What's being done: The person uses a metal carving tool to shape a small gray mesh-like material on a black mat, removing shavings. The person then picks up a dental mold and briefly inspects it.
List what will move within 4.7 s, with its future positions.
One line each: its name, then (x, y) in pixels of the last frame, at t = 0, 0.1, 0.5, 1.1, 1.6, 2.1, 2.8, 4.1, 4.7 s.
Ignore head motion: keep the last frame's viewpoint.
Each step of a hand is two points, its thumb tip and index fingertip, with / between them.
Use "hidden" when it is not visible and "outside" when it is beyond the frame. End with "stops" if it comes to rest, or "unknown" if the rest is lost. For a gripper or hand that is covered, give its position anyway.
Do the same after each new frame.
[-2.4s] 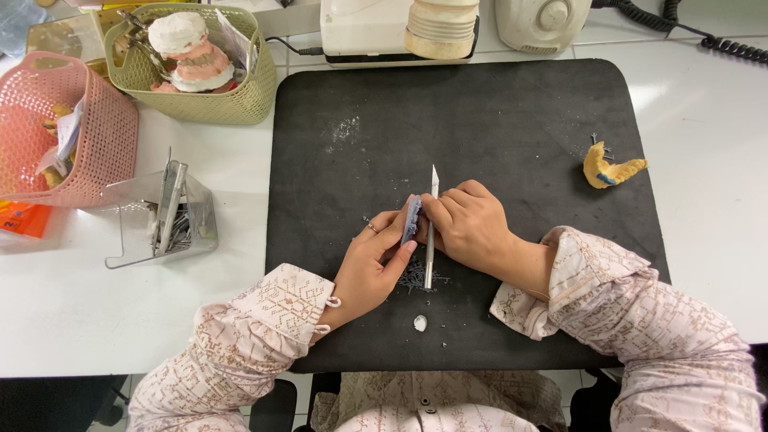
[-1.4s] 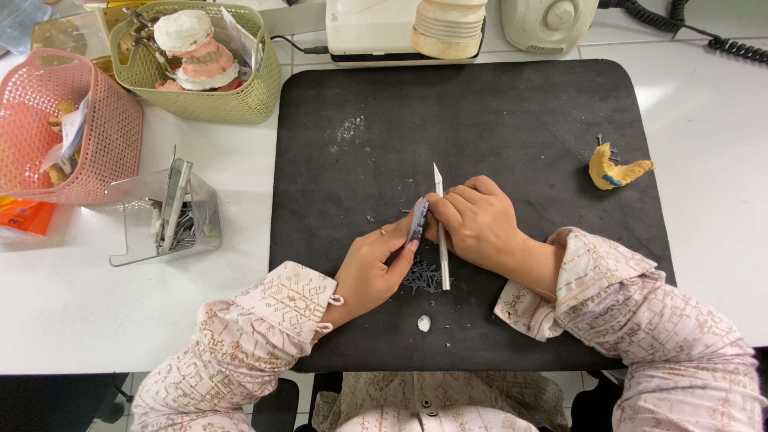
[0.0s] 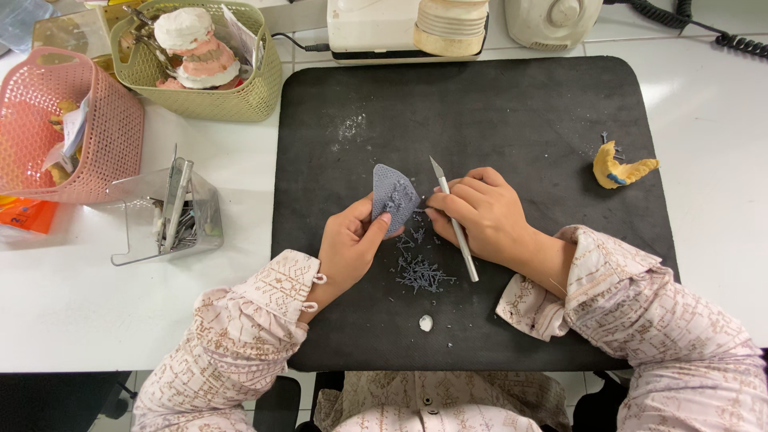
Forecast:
gray mesh plate: (394, 198) (394, 197) (393, 195) (362, 176) (373, 188) (390, 196) (404, 199) (384, 187) (386, 190)
metal carving knife: (455, 221) (454, 221) (453, 225) (456, 223) (460, 231) (469, 235) (442, 277) (460, 247) (480, 238)
left hand: (387, 215)/(394, 189) (387, 216)/(394, 191) (385, 213)/(395, 191) (343, 184)/(372, 182) (350, 187)/(385, 193) (363, 196)/(402, 191) (375, 204)/(410, 181) (379, 206)/(387, 175) (387, 207)/(391, 180)
right hand: (430, 210)/(433, 201) (434, 211)/(432, 202) (429, 218)/(427, 210) (423, 224)/(431, 212) (439, 223)/(436, 220) (453, 226)/(445, 228) (416, 271)/(421, 270) (442, 238)/(437, 244) (462, 220)/(454, 223)

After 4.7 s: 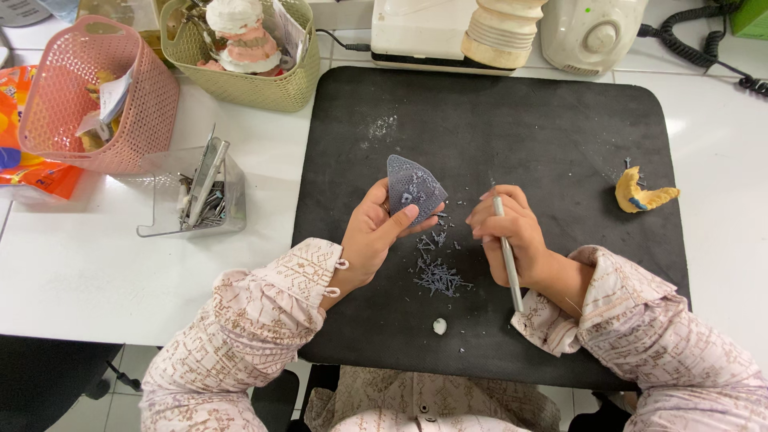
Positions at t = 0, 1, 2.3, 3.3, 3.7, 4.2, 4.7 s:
gray mesh plate: (413, 190) (442, 200) (475, 216) (421, 178) (413, 169) (428, 176) (441, 193)
metal carving knife: (506, 246) (515, 243) (509, 223) (517, 222) (522, 219) (526, 216) (551, 223)
left hand: (413, 207)/(418, 181) (429, 241)/(452, 226) (456, 232)/(448, 227) (425, 203)/(419, 198) (427, 205)/(412, 200) (440, 208)/(440, 195) (437, 203)/(449, 179)
right hand: (488, 227)/(483, 229) (489, 233)/(494, 220) (484, 218)/(484, 195) (487, 215)/(488, 200) (491, 209)/(493, 202) (506, 198)/(501, 186) (525, 210)/(505, 194)

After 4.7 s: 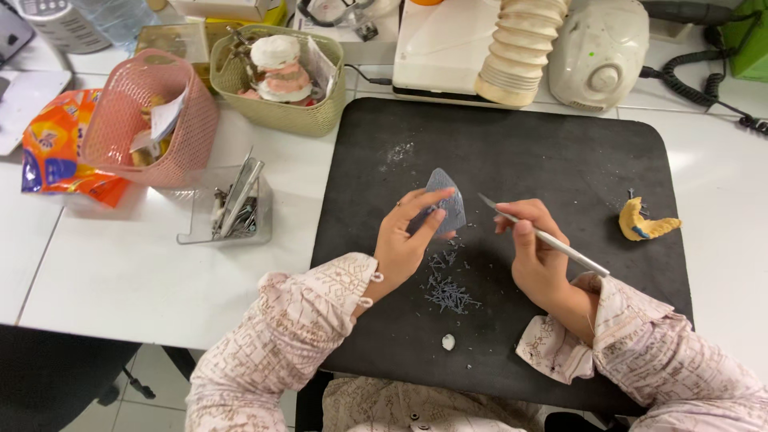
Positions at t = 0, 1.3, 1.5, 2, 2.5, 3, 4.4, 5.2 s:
gray mesh plate: (445, 204) (447, 231) (446, 231) (447, 237) (447, 231) (446, 232) (436, 211) (447, 206)
metal carving knife: (544, 236) (527, 230) (527, 229) (526, 224) (523, 221) (523, 223) (526, 232) (504, 217)
left hand: (441, 212)/(453, 192) (437, 217)/(453, 230) (436, 218)/(452, 230) (438, 221)/(451, 233) (437, 217)/(453, 228) (436, 216)/(452, 228) (429, 215)/(445, 196) (431, 207)/(441, 193)
right hand: (520, 223)/(503, 209) (499, 226)/(491, 223) (498, 227)/(490, 225) (496, 225)/(488, 225) (498, 222)/(488, 221) (497, 223)/(487, 222) (502, 221)/(497, 203) (502, 227)/(481, 220)

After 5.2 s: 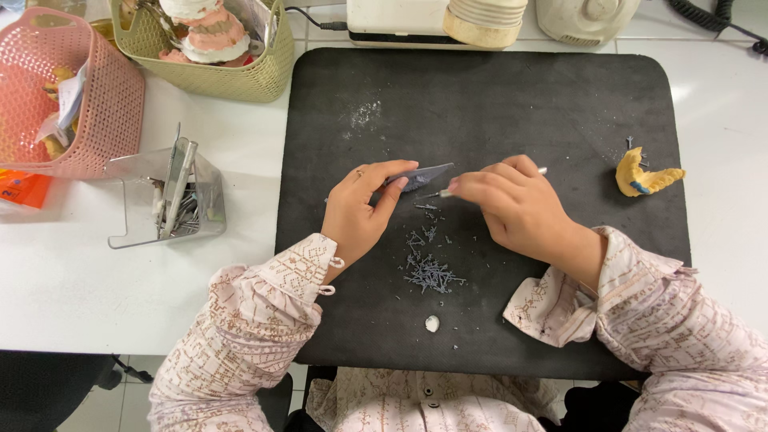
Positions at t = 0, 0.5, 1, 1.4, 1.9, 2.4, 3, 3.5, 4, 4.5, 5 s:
gray mesh plate: (419, 178) (429, 184) (430, 193) (432, 191) (433, 191) (426, 192) (432, 190) (422, 189) (428, 206) (424, 189) (428, 184)
metal carving knife: (485, 184) (482, 183) (485, 187) (483, 192) (481, 191) (481, 188) (480, 190) (485, 189) (490, 180) (490, 174) (500, 170)
left hand: (401, 180)/(410, 163) (410, 186)/(421, 153) (417, 191)/(430, 169) (419, 189)/(430, 162) (422, 190)/(435, 166) (416, 189)/(432, 174) (419, 189)/(432, 172) (403, 175)/(415, 161) (410, 187)/(427, 175) (407, 185)/(420, 171) (408, 188)/(426, 178)
right hand: (483, 195)/(459, 190) (466, 192)/(447, 195) (456, 195)/(454, 202) (454, 206)/(456, 203) (447, 207)/(458, 208) (453, 201)/(454, 209) (454, 196)/(452, 206) (482, 194)/(449, 204) (478, 189)/(453, 190) (489, 188)/(457, 182) (491, 182)/(460, 179)

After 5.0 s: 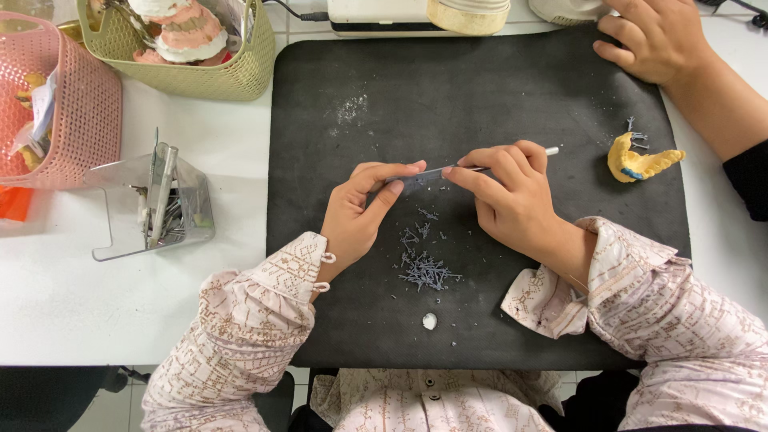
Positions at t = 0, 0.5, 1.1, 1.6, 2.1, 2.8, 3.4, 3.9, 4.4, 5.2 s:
gray mesh plate: (416, 180) (420, 175) (419, 179) (427, 180) (397, 170) (397, 164) (412, 174) (423, 182) stops
metal carving knife: (490, 163) (487, 165) (487, 171) (491, 172) (487, 168) (479, 169) (511, 228) (502, 247) (487, 243) (492, 244)
left hand: (397, 185)/(415, 173) (392, 188)/(407, 184) (399, 187)/(413, 171) (409, 189)/(424, 178) (376, 173)/(386, 160) (385, 179)/(397, 157) (391, 186)/(390, 167) (403, 196)/(403, 145) (397, 195)/(418, 195) (432, 241)/(408, 147)
right hand: (481, 175)/(449, 173) (475, 169)/(445, 171) (468, 173)/(441, 179) (464, 181)/(442, 186) (478, 167)/(464, 159) (491, 172)/(475, 167) (467, 224)/(469, 206) (460, 229)/(472, 224) (455, 226)/(460, 222) (456, 230)/(466, 221)

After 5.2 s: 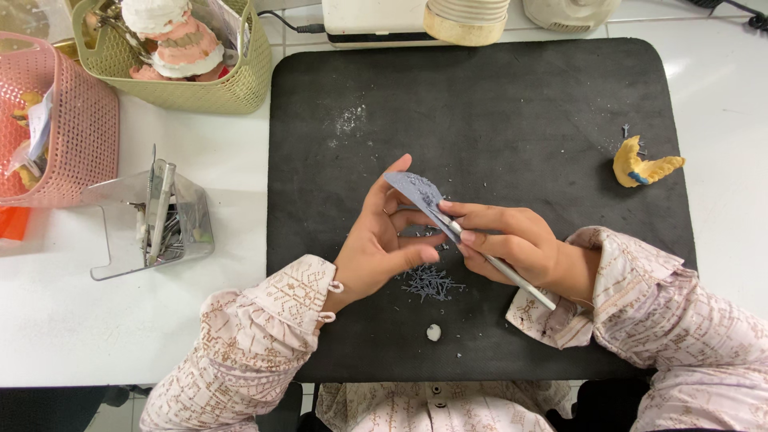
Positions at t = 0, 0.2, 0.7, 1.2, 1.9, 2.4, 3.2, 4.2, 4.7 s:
metal carving knife: (494, 259) (489, 270) (488, 267) (485, 262) (477, 257) (473, 259) (472, 259) (465, 243) (485, 238)
left hand: (433, 256)/(407, 161) (442, 274)/(408, 164) (404, 211)/(418, 177) (393, 202)/(410, 176) (390, 198)/(412, 205) (390, 198)/(411, 207) (395, 201)/(415, 201) (394, 205)/(412, 198) (377, 197)/(390, 183)
right hand: (458, 245)/(467, 236) (447, 258)/(463, 245) (450, 255)/(459, 247) (451, 242)/(455, 239) (440, 236)/(449, 235) (436, 237)/(448, 237) (437, 228)/(454, 232) (436, 221)/(450, 220) (452, 217)/(463, 210)

